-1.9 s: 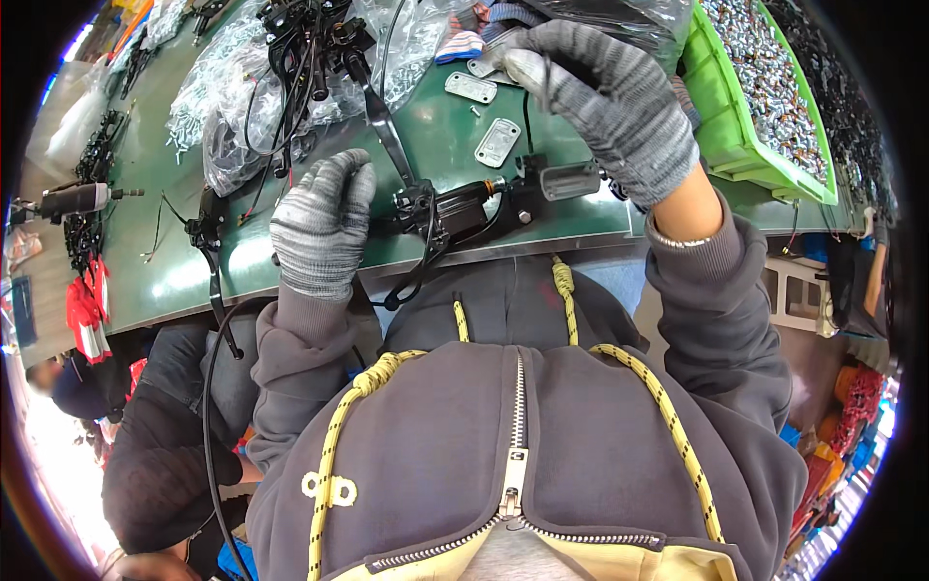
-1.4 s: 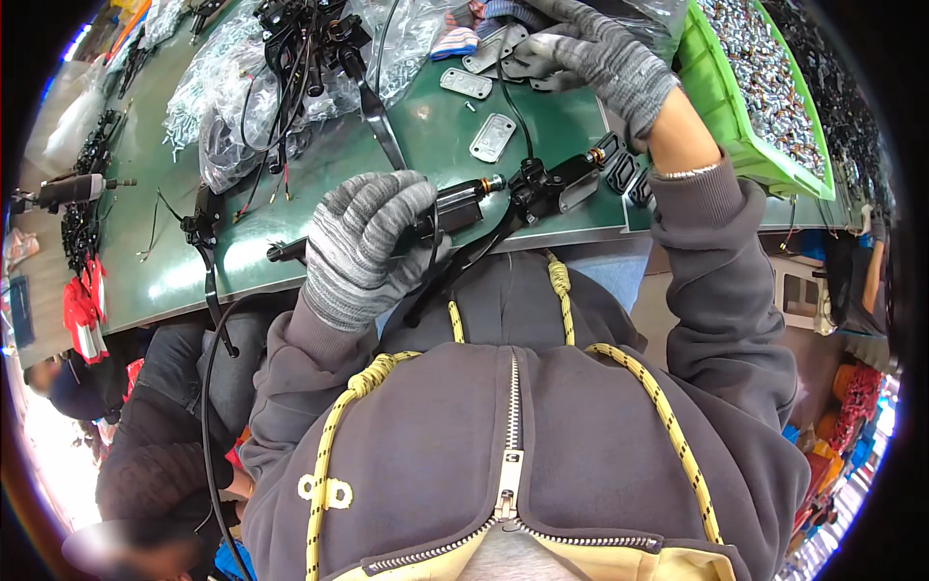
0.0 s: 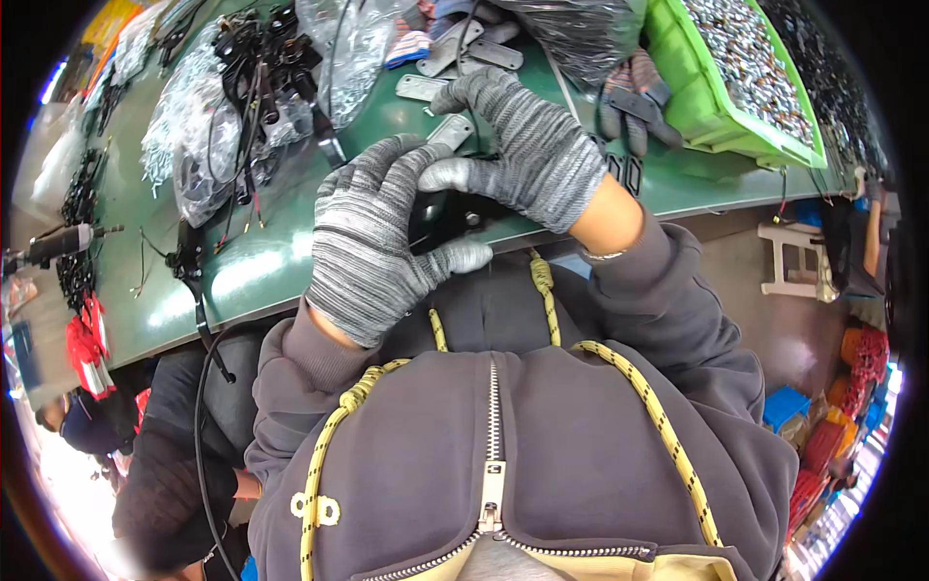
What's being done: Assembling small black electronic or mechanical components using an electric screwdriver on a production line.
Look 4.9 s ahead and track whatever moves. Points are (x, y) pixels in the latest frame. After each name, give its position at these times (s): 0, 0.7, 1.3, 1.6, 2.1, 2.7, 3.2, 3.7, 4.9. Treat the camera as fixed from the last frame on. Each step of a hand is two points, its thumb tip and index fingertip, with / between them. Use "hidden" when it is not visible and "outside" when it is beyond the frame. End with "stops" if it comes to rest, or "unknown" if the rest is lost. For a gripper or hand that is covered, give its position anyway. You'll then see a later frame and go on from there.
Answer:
black brake lever assembly with cable: (427, 212) (352, 179) (352, 179) (352, 179) (352, 179) (376, 193) (373, 206) (396, 207) (381, 204)
black brake lever assembly with cable: (470, 216) (521, 176) (504, 203) (495, 200) (497, 195) (476, 210) stops
gray rubber gasket: (631, 105) (631, 105) (532, 184) (529, 182) (526, 174) (515, 175) stops
gray rubber gasket: hidden hidden (633, 104) (633, 104) (631, 98) (628, 92) (386, 192) (413, 185) hidden
black reservoir cover with silver underside: (450, 134) (450, 134) (450, 134) (450, 134) (450, 134) (450, 134) (452, 140) (455, 146) (398, 178)
left hand: (476, 241)/(442, 150) (466, 215)/(508, 159) (525, 212)/(504, 156) (512, 212)/(501, 157) (518, 208)/(497, 157) (375, 226)/(329, 167) (407, 222)/(379, 174) (411, 222)/(393, 182) (412, 214)/(372, 158)
right hand: (426, 192)/(440, 94) (610, 204)/(615, 150) (552, 171)/(555, 151) (537, 153)/(556, 145) (567, 118)/(582, 90) (569, 84)/(568, 72) (418, 207)/(410, 189) (437, 138)/(434, 135) (438, 196)/(381, 140)

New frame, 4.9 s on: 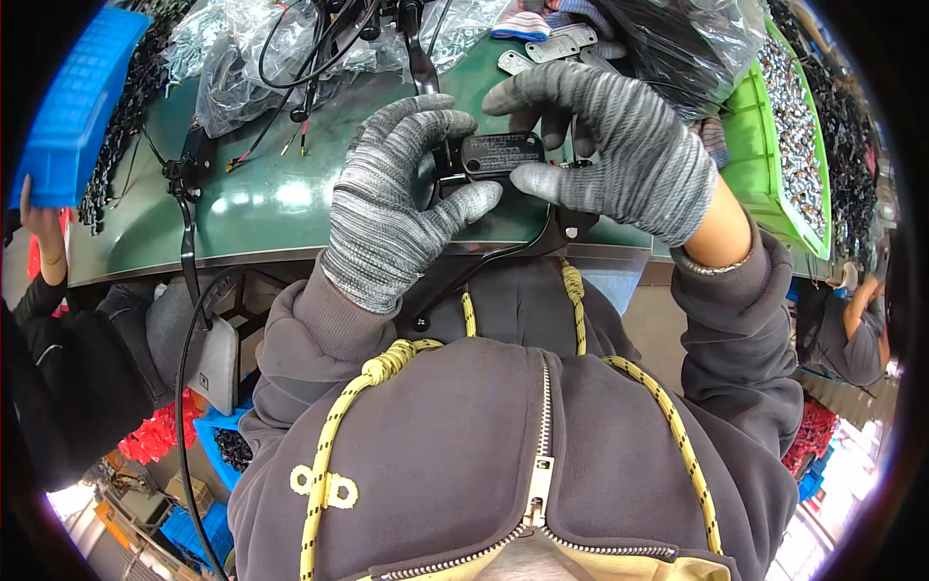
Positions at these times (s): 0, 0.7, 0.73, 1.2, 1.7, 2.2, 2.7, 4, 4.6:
black brake lever assembly with cable: (575, 221) (575, 221) (575, 221) (575, 221) (575, 221) (575, 221) (586, 195) (583, 191) (568, 196)
black reservoir cover with silver underside: (502, 153) (547, 85) (546, 85) (485, 159) (499, 162) (503, 160) hidden hidden hidden
black reservoir cover with silver underside: (515, 62) (515, 62) (515, 62) (515, 62) (522, 77) (554, 56) (648, 173) (626, 192) (613, 184)
left hand: (486, 193)/(466, 121) (494, 162)/(457, 102) (494, 172)/(458, 105) (501, 196)/(473, 133) (491, 195)/(482, 134) (527, 202)/(490, 107) (575, 210)/(592, 129) (569, 216)/(570, 149) (553, 232)/(552, 143)
right hand: (531, 185)/(494, 107) (506, 103)/(491, 68) (505, 111)/(493, 77) (507, 152)/(512, 128) (515, 85)/(525, 64) (570, 94)/(566, 66) (656, 191)/(654, 142) (606, 217)/(607, 173) (626, 119)/(618, 64)

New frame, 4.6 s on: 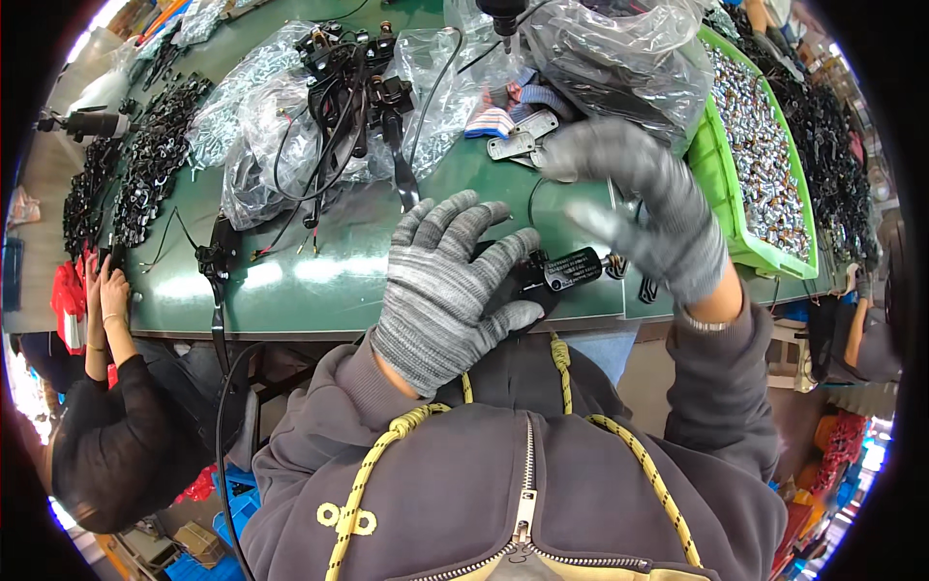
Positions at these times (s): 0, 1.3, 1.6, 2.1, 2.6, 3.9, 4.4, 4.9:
left hand: (528, 314)/(521, 237) (474, 291)/(458, 244) (465, 289)/(455, 243) (468, 287)/(457, 243) stops
right hand: (572, 213)/(555, 169) (440, 81)/(439, 74) (505, 213)/(501, 191) (514, 255)/(505, 227) (518, 261)/(514, 239) (473, 280)/(467, 258) (464, 265)/(466, 236) (428, 97)/(425, 89)

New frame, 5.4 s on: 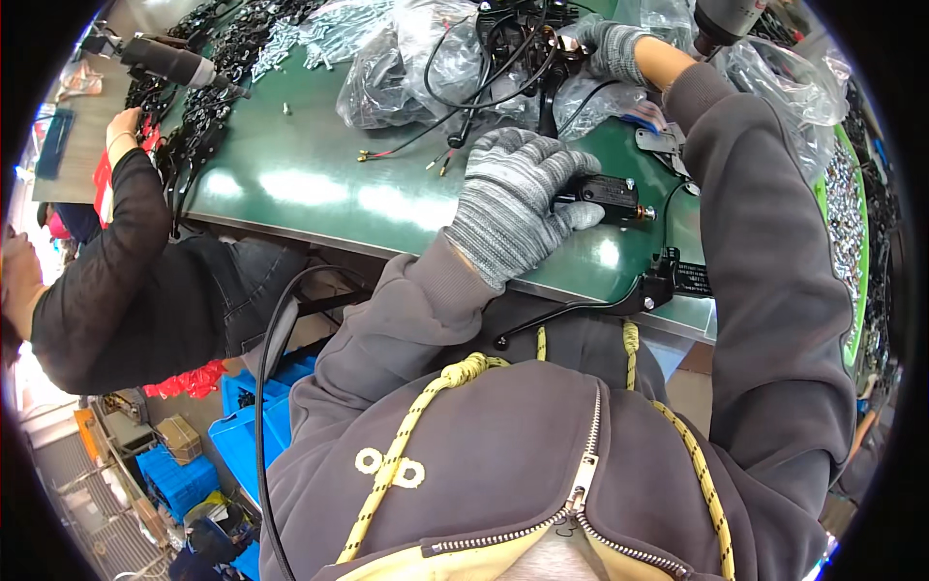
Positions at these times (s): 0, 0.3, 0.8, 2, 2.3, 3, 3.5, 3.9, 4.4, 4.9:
black brake lever assembly with cable: (666, 280) (666, 280) (666, 283) (646, 282) (642, 278) (633, 284) (635, 280) (634, 281) (639, 279) (654, 261)
black reservoir cover with silver underside: (692, 277) (692, 277) (693, 279) (680, 284) (679, 281) (672, 285) (674, 288) (673, 281) (673, 272) (672, 264)
left hand: (589, 213)/(582, 166) (585, 219)/(586, 161) (624, 326)/(655, 284) (657, 303)/(668, 255) (653, 303)/(662, 254) (645, 313)/(659, 261) (655, 315)/(656, 256) (654, 314)/(655, 258) (652, 308)/(662, 259) (655, 291)/(665, 241)
right hand: (566, 63)/(558, 59) (571, 60)/(562, 58) (652, 144)/(650, 126) (686, 272)/(697, 259) (661, 210)/(664, 197) (684, 200)/(682, 182) (652, 311)/(663, 286) (663, 300)/(665, 282) (674, 325)/(659, 297) (677, 302)/(671, 276)

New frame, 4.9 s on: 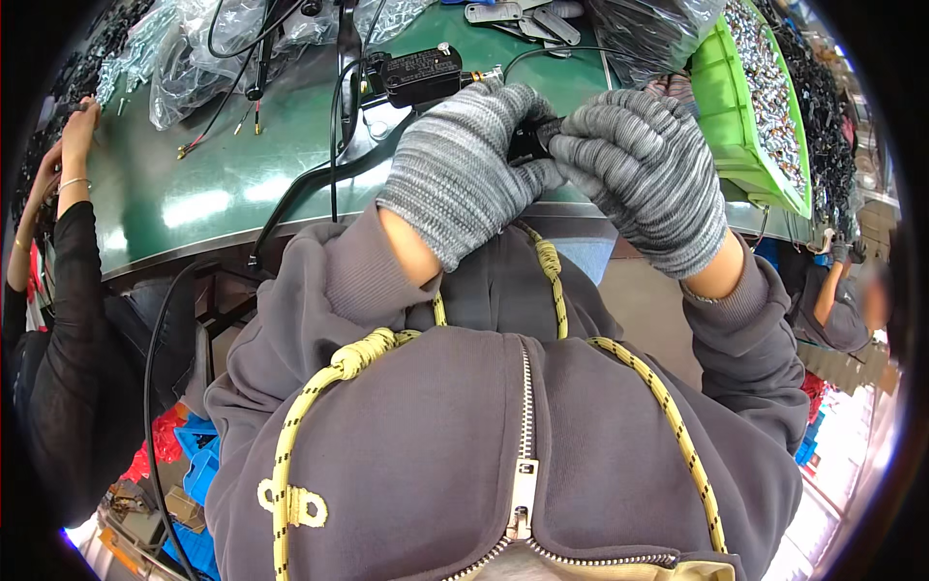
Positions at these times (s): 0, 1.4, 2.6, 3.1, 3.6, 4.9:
black brake lever assembly with cable: (398, 90) (398, 90) (382, 106) (386, 104) (429, 84) (448, 91)
black brake lever assembly with cable: (534, 141) (558, 121) (545, 120) stops
black reservoir cover with silver underside: (422, 67) (422, 67) hidden hidden (437, 68) (455, 74)
black reservoir cover with silver underside: (553, 134) hidden hidden hidden (588, 106) (588, 106)
left hand: (546, 175)/(540, 114) (479, 179)/(488, 146) (420, 113)/(386, 60) (423, 113)/(396, 57) (407, 78)/(412, 51) (421, 73)/(433, 64)
right hand: (577, 179)/(557, 148) (592, 124)/(593, 101) (421, 83)/(393, 66) (420, 95)/(408, 73) unknown

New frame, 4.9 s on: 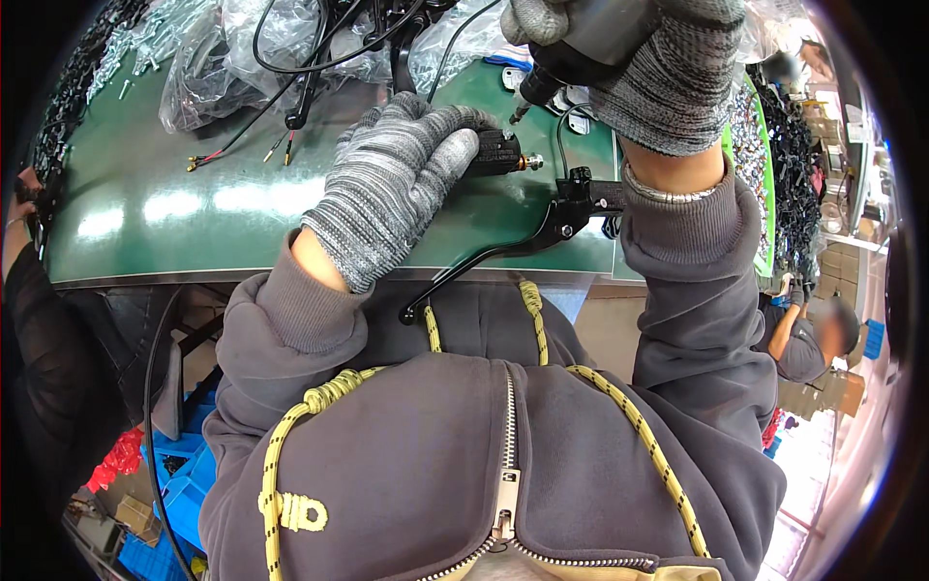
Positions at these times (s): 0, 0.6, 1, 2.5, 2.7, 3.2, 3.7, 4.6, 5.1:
black brake lever assembly with cable: (483, 158) (478, 158) (482, 159) (483, 163) (481, 161) (484, 161) (472, 158) (465, 159) (463, 158)
electric screwdriver: (595, 36) (570, 47) (575, 51) (582, 64) (583, 61) (660, 23) hidden hidden hidden
left hand: (464, 138)/(470, 126) (461, 141)/(463, 126) (470, 143)/(469, 126) (455, 143)/(460, 127) (460, 142)/(461, 124) (452, 141)/(464, 129) (462, 177)/(457, 105) (463, 179)/(450, 125) (465, 179)/(447, 139)

